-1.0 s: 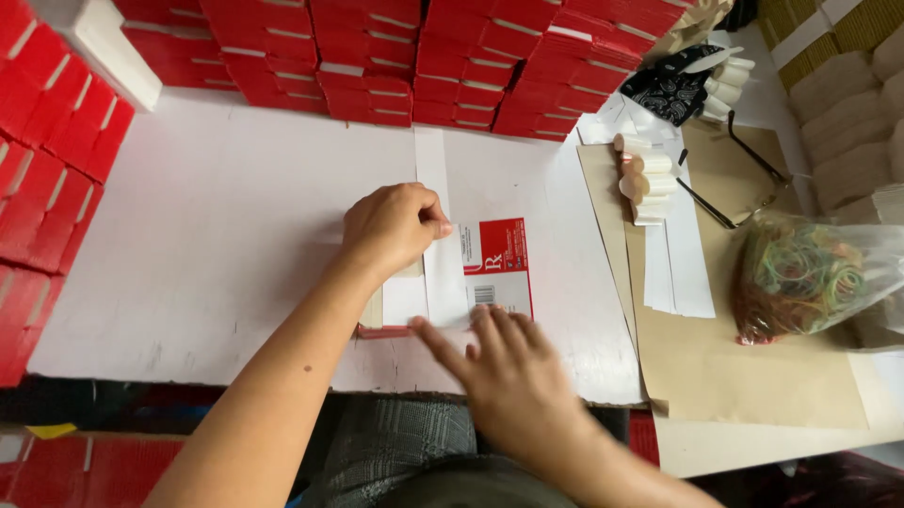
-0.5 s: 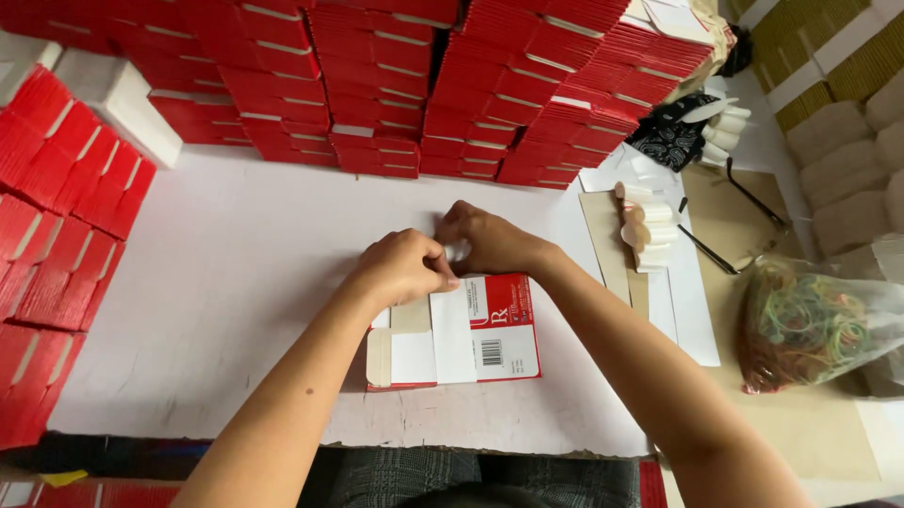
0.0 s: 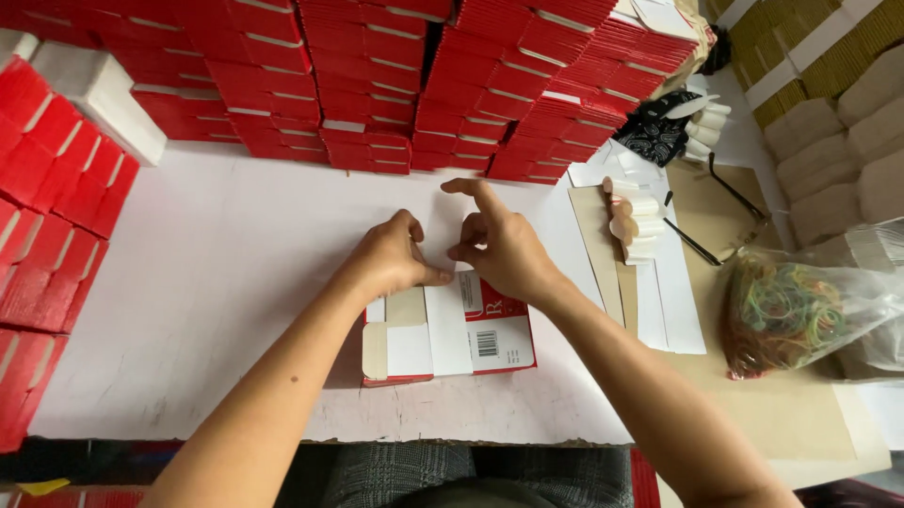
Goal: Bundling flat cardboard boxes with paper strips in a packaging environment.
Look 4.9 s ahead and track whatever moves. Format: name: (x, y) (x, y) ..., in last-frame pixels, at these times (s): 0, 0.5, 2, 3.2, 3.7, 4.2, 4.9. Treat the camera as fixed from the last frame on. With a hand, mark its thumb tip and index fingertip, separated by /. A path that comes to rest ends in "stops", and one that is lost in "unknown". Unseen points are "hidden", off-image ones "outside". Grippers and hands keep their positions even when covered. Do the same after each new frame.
white paper strip: (448, 317) (448, 290) (442, 331) (446, 331) (447, 331) (446, 311) (435, 294)
holder with pre-cut tape pieces: (633, 220) (633, 220) (633, 220) (624, 172) (622, 185) (608, 159) (531, 272)
piece of tape: hidden hidden hidden hidden hidden (649, 118) (460, 373)
left hand: (446, 283)/(418, 242) (452, 283)/(433, 277) (439, 399)/(444, 354) (450, 395)/(449, 349) (451, 395)/(449, 351) (453, 374)/(457, 337) (439, 380)/(437, 354)
right hand: (455, 259)/(450, 194) (470, 283)/(480, 270) (597, 259)/(597, 254) (623, 201)/(612, 185) (615, 186)/(607, 163) (671, 121)/(670, 121) (460, 358)/(460, 334)

